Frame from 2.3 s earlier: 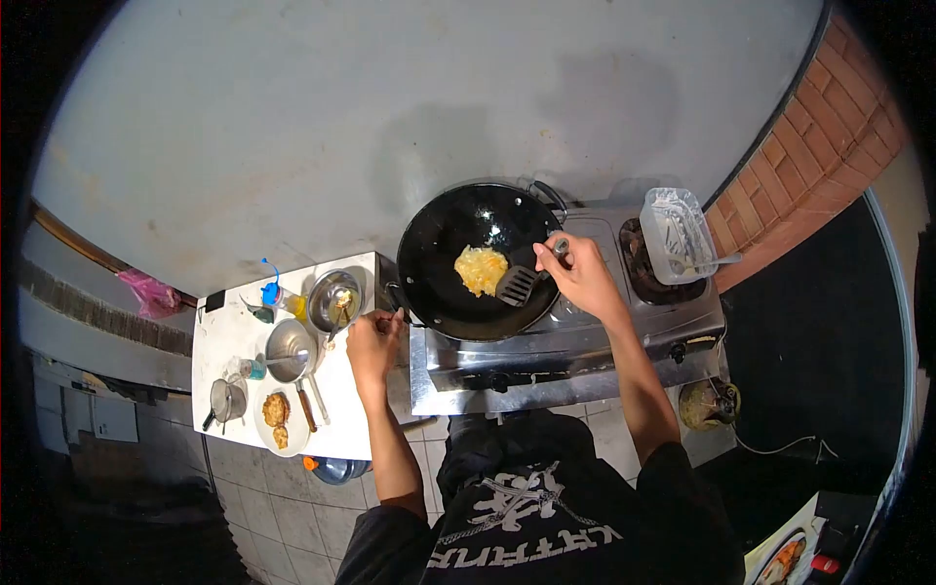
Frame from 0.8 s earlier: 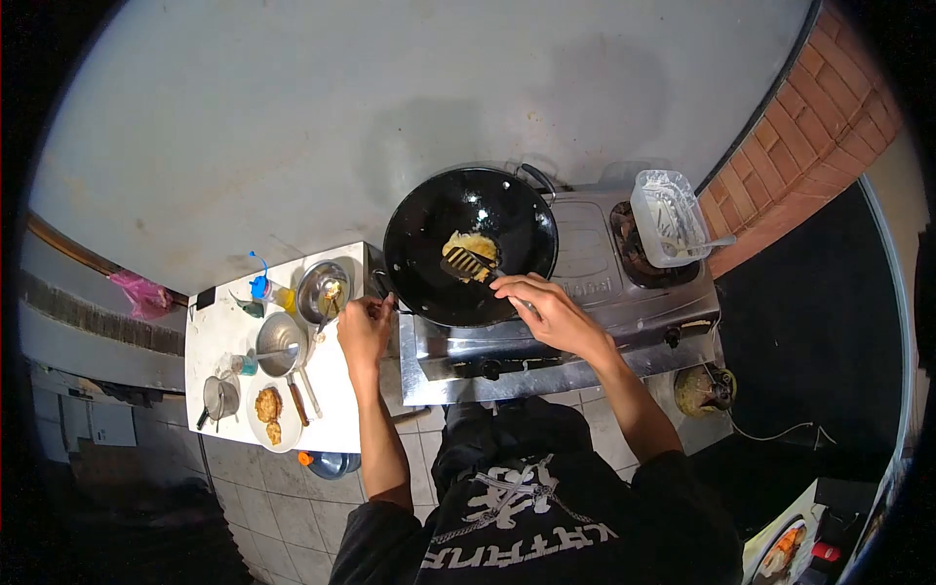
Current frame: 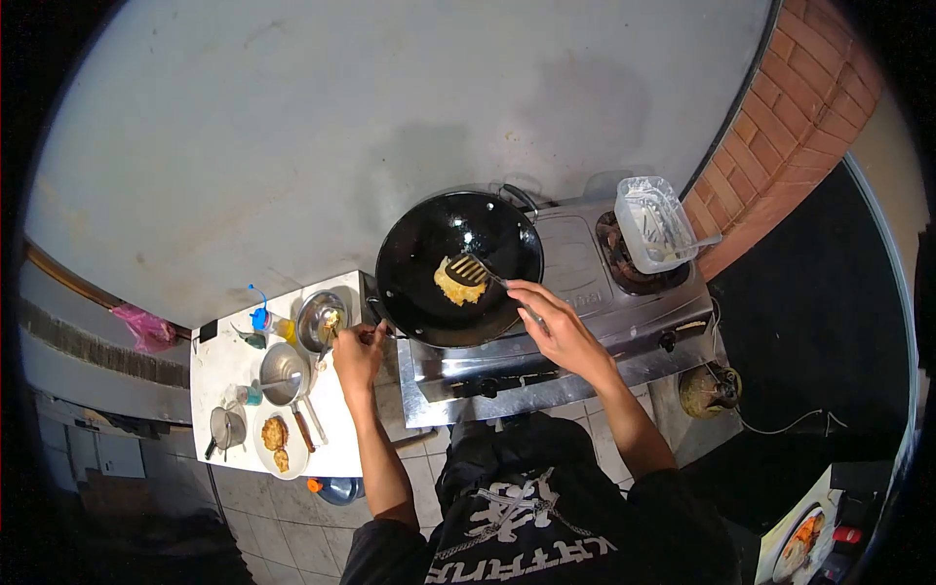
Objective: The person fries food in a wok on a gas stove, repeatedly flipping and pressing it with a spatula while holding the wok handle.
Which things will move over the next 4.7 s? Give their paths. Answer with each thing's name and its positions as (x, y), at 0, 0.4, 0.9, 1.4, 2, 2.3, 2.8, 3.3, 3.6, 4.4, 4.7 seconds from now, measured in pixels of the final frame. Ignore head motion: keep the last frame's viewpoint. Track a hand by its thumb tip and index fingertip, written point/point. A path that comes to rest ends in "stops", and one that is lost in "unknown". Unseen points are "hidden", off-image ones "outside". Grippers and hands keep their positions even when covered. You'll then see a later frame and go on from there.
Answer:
slotted metal spatula: (493, 279) (517, 278) (515, 271) (494, 291) (501, 294) (481, 305) (486, 303) (507, 285) (507, 288) (498, 277) (509, 273)
right hand: (521, 314)/(514, 293) (537, 289)/(535, 275) (536, 291)/(533, 280) (511, 322)/(510, 303) (526, 329)/(525, 315) (502, 340)/(502, 324) (505, 341)/(499, 326) (537, 303)/(535, 293) (530, 287)/(530, 282) (519, 268)/(514, 275) (520, 281)/(520, 275)

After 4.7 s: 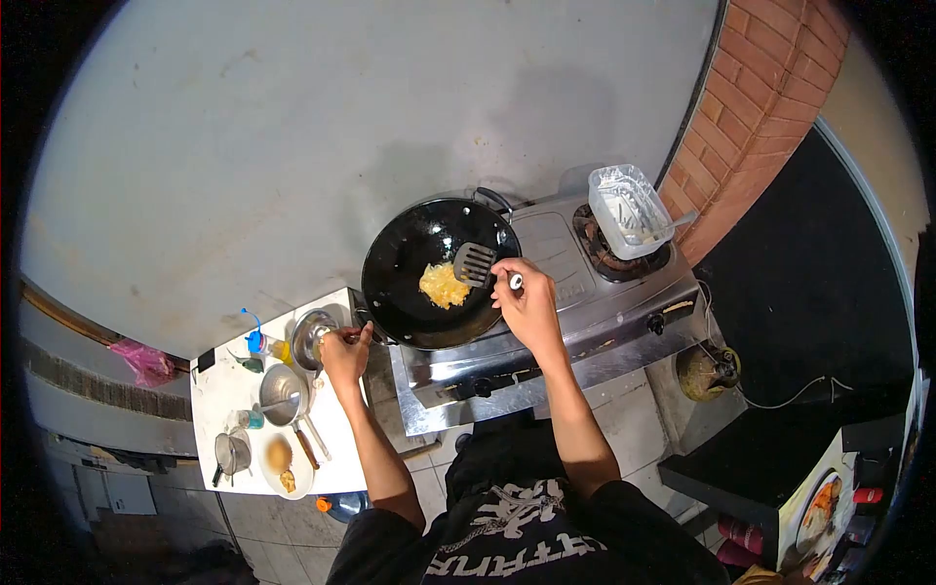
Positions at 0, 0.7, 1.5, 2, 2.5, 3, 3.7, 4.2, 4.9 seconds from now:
slotted metal spatula: (486, 269) (471, 284) (458, 277) stops
right hand: (497, 276)/(497, 270) (478, 276)/(484, 286) (470, 264)/(483, 285) (466, 279)/(477, 291) (467, 288)/(478, 296) (464, 288)/(474, 293) (464, 280)/(476, 292) stops

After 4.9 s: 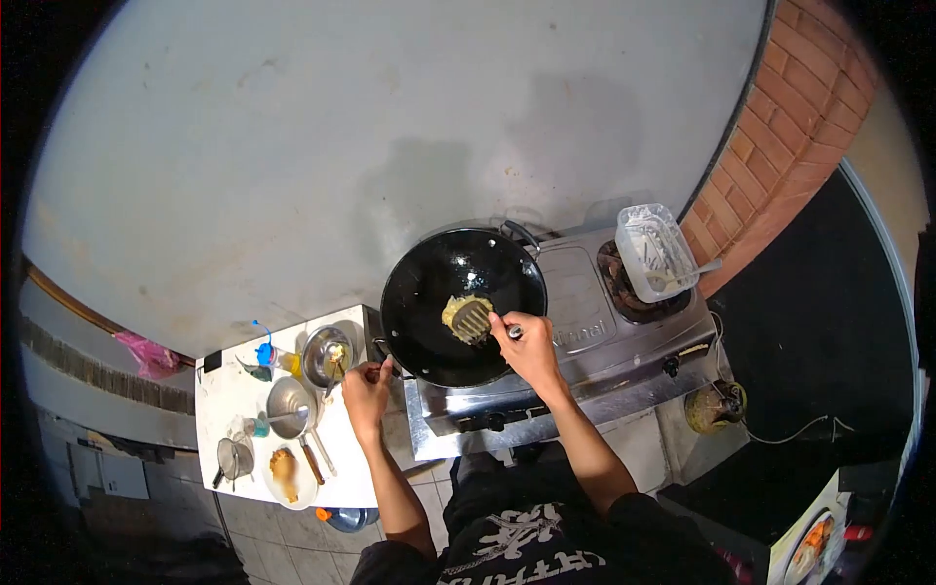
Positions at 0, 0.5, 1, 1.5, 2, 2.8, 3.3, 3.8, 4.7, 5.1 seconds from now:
right hand: (493, 316)/(502, 333) (502, 312)/(508, 330) (496, 321)/(500, 332) (502, 318)/(504, 334) (493, 325)/(498, 336) (511, 306)/(507, 324) (499, 319)/(502, 326) (505, 303)/(507, 316) stops

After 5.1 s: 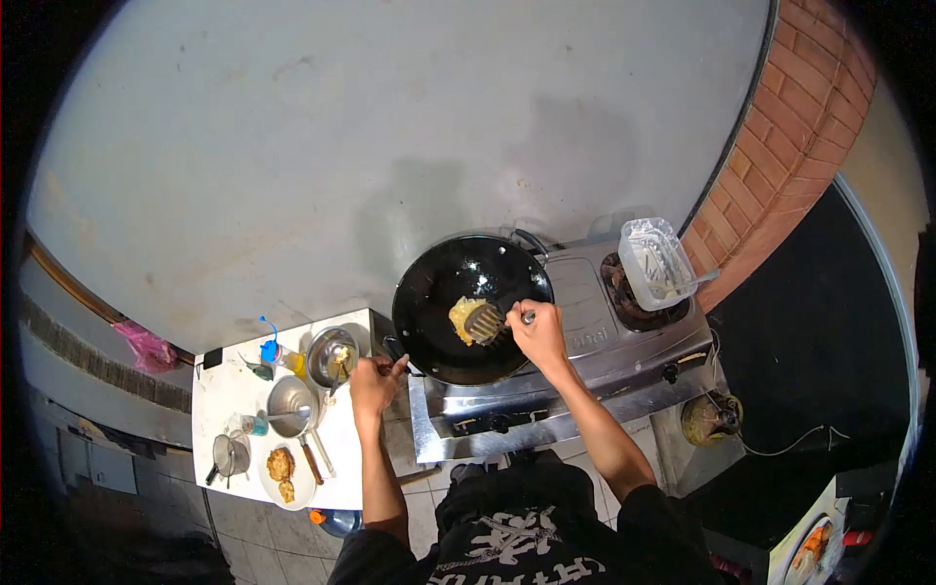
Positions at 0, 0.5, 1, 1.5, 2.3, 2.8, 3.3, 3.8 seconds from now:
right hand: (512, 306)/(516, 318) (509, 314)/(513, 321) (522, 301)/(527, 318) (510, 314)/(514, 320) (506, 318)/(510, 325) (508, 323)/(508, 338) (495, 313)/(501, 329) (501, 315)/(505, 323)

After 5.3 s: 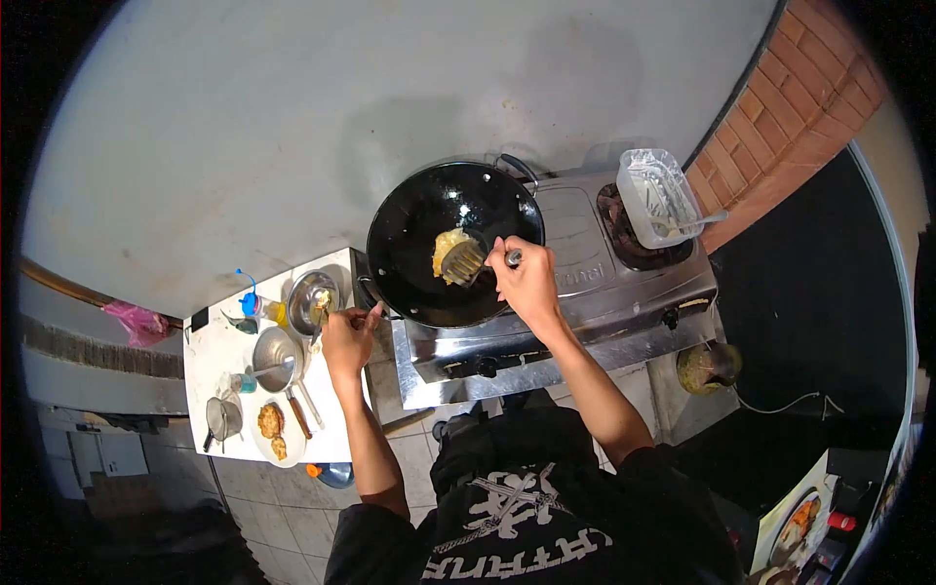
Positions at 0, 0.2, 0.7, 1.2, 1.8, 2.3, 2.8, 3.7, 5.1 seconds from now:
slotted metal spatula: (480, 262) (474, 256) (473, 255) (480, 245) (474, 255) (481, 243) (485, 251) (479, 256) (483, 242)
right hand: (493, 243)/(498, 264) (486, 245)/(490, 262) (486, 248)/(491, 256) (496, 232)/(498, 254) (483, 253)/(488, 259) (496, 237)/(502, 252) (496, 244)/(504, 257) (487, 247)/(497, 254) (498, 227)/(504, 241)

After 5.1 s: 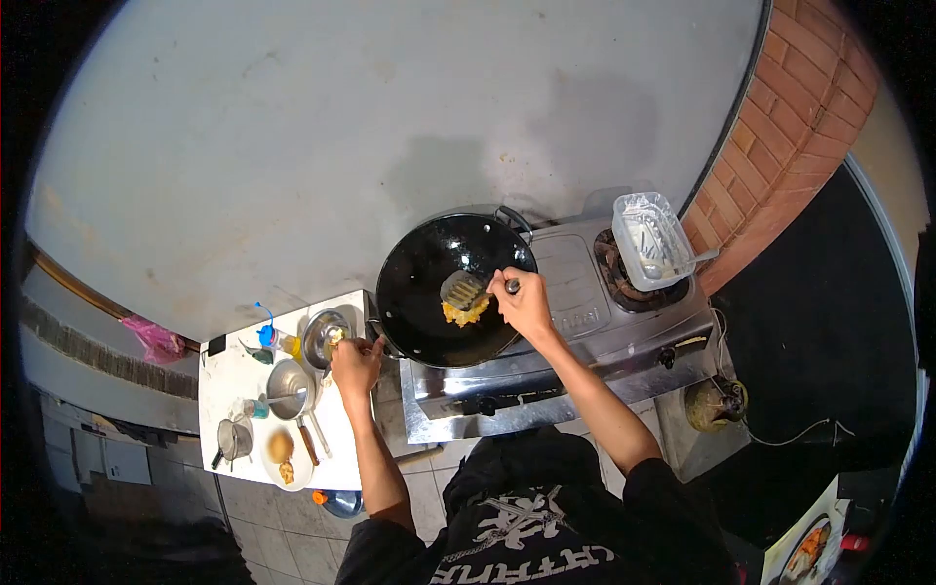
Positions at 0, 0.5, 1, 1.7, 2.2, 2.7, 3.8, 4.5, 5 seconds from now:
slotted metal spatula: (480, 290) (480, 292) (475, 294) (480, 304) (474, 303) (479, 304) (476, 302) (473, 308) (473, 311)
right hand: (493, 276)/(499, 288) (494, 283)/(502, 300) (489, 284)/(495, 297) (494, 291)/(500, 307) (484, 286)/(491, 293) (492, 285)/(500, 298) (490, 287)/(494, 299) (487, 297)/(490, 313) (486, 305)/(494, 318)

